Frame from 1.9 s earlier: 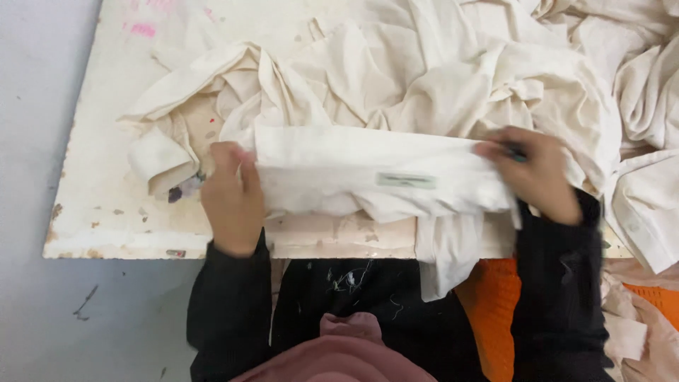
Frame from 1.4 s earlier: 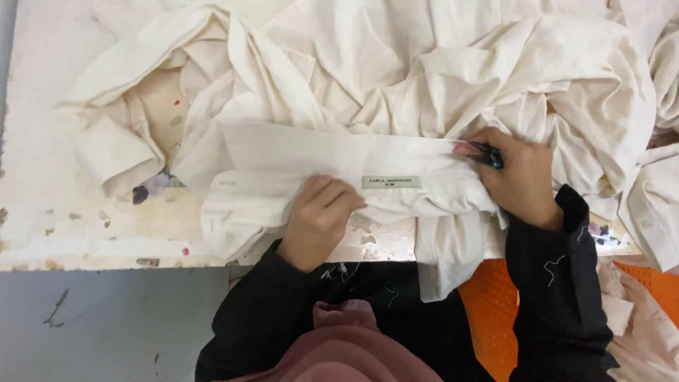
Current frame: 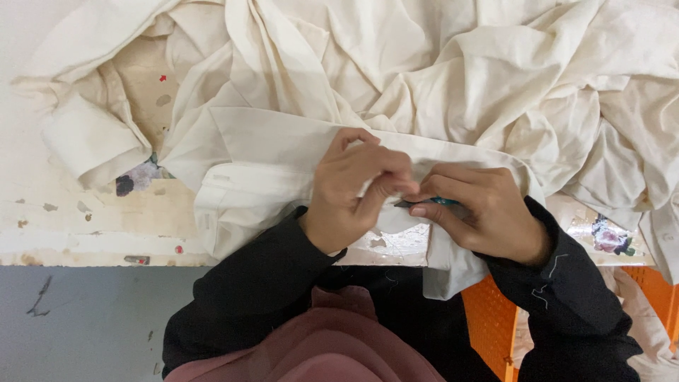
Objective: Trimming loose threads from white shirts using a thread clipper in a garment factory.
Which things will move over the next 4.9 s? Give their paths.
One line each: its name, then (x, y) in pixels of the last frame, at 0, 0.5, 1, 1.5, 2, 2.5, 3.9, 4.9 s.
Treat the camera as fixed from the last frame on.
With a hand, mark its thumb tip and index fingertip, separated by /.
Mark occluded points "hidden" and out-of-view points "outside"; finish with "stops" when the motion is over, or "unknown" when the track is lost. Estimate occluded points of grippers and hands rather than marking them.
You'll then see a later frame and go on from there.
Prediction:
white shirt: (361, 111) (390, 110) (401, 122) (395, 124) (394, 121) (392, 120) (404, 122) (392, 120)
black and teal thread clipper: (430, 202) (447, 231) (448, 232) (446, 236) (440, 238) (432, 242) (446, 290) (442, 236)
left hand: (407, 174)/(407, 185) (410, 187)/(398, 149) (422, 205)/(406, 201) (419, 206)/(403, 200) (416, 203)/(399, 201) (415, 197)/(397, 195) (414, 196)/(402, 197) (413, 191)/(401, 193)
right hand: (411, 208)/(414, 199) (428, 207)/(438, 193) (430, 237)/(448, 215) (426, 239)/(442, 219) (418, 238)/(434, 219) (412, 247)/(417, 229) (402, 247)/(392, 243) (429, 238)/(428, 229)

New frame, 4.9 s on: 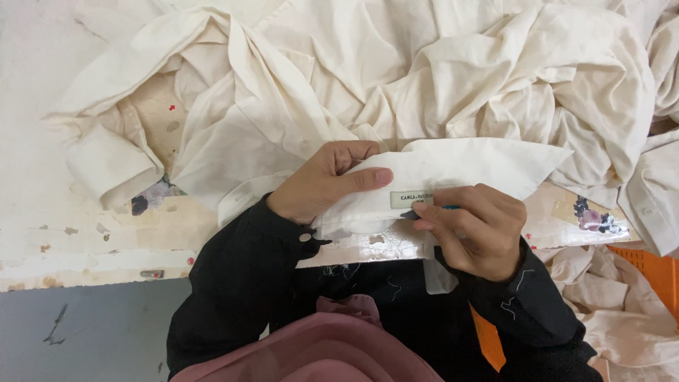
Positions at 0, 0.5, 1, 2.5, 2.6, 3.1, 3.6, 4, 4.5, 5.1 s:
white shirt: (371, 117) (371, 117) (370, 116) (397, 134) (393, 137) (471, 137) (611, 108) (609, 79) (614, 74) (523, 82)
black and teal thread clipper: (426, 213) (417, 223) (425, 226) (561, 196) (541, 199) (617, 187) outside outside outside outside
left hand: (396, 174)/(387, 180) (395, 169)/(387, 175) (385, 169)/(380, 173) (404, 206)/(393, 197) (403, 205)/(391, 204) (584, 221)/(543, 208) outside outside/(636, 67) outside/(644, 50) outside
right hand: (416, 217)/(414, 208) (404, 206)/(392, 214) (389, 212)/(389, 211) (549, 178)/(584, 149) (517, 186)/(531, 191) (564, 168)/(565, 170) outside outside outside outside

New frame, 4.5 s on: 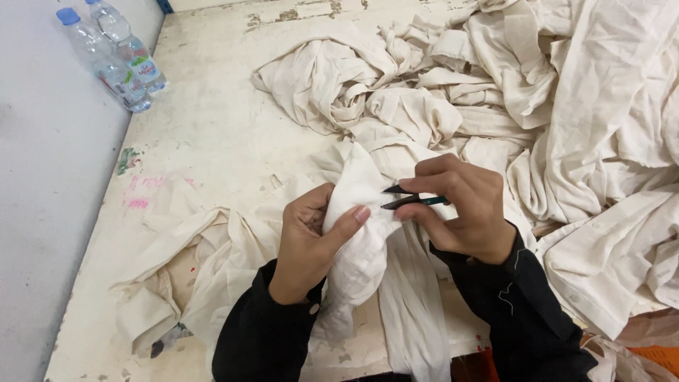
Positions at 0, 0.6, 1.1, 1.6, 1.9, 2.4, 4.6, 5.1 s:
white shirt: (345, 228) (343, 230) (340, 232) (340, 234) (343, 236) (375, 207) (348, 323) (315, 292)
black and teal thread clipper: (412, 197) (453, 197) (427, 248) (447, 273) (488, 220) (547, 143) hidden (344, 309)
left hand: (370, 203)/(359, 216) (339, 195)/(363, 183) (330, 194)/(352, 172) (331, 196)/(350, 177) (336, 192)/(352, 170) (351, 205)/(326, 189) (159, 340)/(189, 296) (293, 337)/(278, 305)
right hand: (393, 207)/(404, 179) (409, 226)/(429, 168) (389, 222)/(381, 225) (385, 271)/(398, 257) (435, 247)/(431, 246) (508, 115)/(503, 121) unknown

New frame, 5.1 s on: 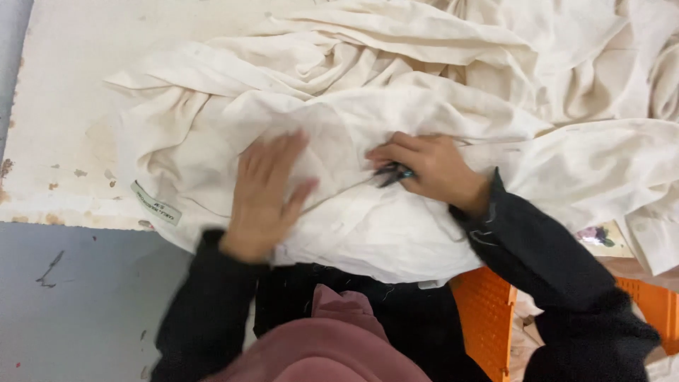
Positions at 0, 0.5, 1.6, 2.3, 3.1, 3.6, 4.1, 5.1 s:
white shirt: (361, 143) (352, 144) (354, 147) (379, 137) (419, 157) (424, 137) (397, 122) (411, 114)
black and teal thread clipper: (394, 173) (400, 178) (471, 153) (462, 155) (477, 160) (546, 148) (639, 87) outside
left hand: (320, 188)/(308, 146) (275, 249)/(291, 236) (270, 165)/(271, 166) (330, 147)/(314, 150) (421, 127)/(401, 116) (376, 111)/(363, 128) (236, 95)/(237, 105) (241, 32)/(237, 50)
right hand: (384, 165)/(374, 155) (382, 198)/(373, 165) (475, 155)/(447, 147) (464, 157)/(450, 139) (472, 163)/(472, 136) (553, 127)/(543, 127) (642, 52)/(653, 37) outside

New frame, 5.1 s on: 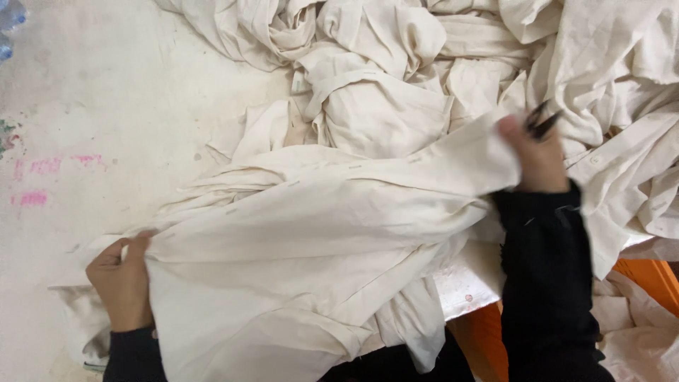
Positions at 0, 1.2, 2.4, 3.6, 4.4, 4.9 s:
white shirt: (308, 244) (292, 244) (284, 241) (284, 238) (330, 278) (333, 253)
black and teal thread clipper: (541, 120) (422, 201) (410, 240) (380, 229) (567, 243) outside
left hand: (148, 233)/(148, 250) (375, 230)/(371, 228) (370, 234)/(366, 240) (361, 243)/(368, 249) (311, 235)/(316, 232) (149, 214)/(136, 210)
right hand: (501, 122)/(506, 120) (400, 220)/(399, 179) (385, 246)/(373, 234) (381, 236)/(378, 221) (520, 216)/(521, 217) outside

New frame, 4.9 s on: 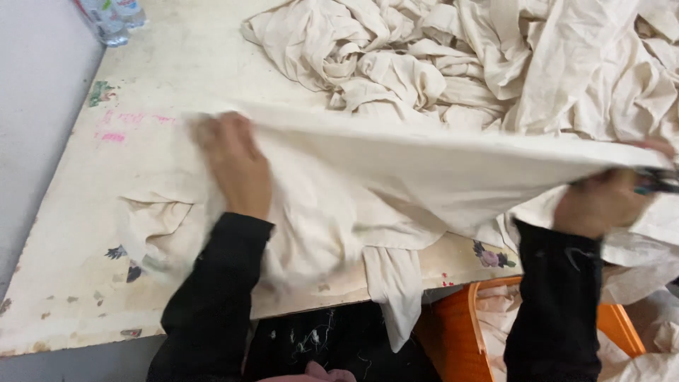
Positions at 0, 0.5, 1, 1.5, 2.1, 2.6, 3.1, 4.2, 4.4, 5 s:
white shirt: (350, 186) (315, 220) (288, 233) (305, 243) (281, 231) (281, 235) (295, 236) (284, 250) stops
black and teal thread clipper: (656, 180) (515, 214) (407, 241) (455, 281) (364, 321) (318, 350) (319, 369) (352, 306) (347, 296) (318, 303)
left hand: (242, 123)/(235, 119) (188, 313)/(167, 307) (176, 355)/(210, 330) (223, 361)/(225, 349) outside (240, 291)/(222, 275) unknown

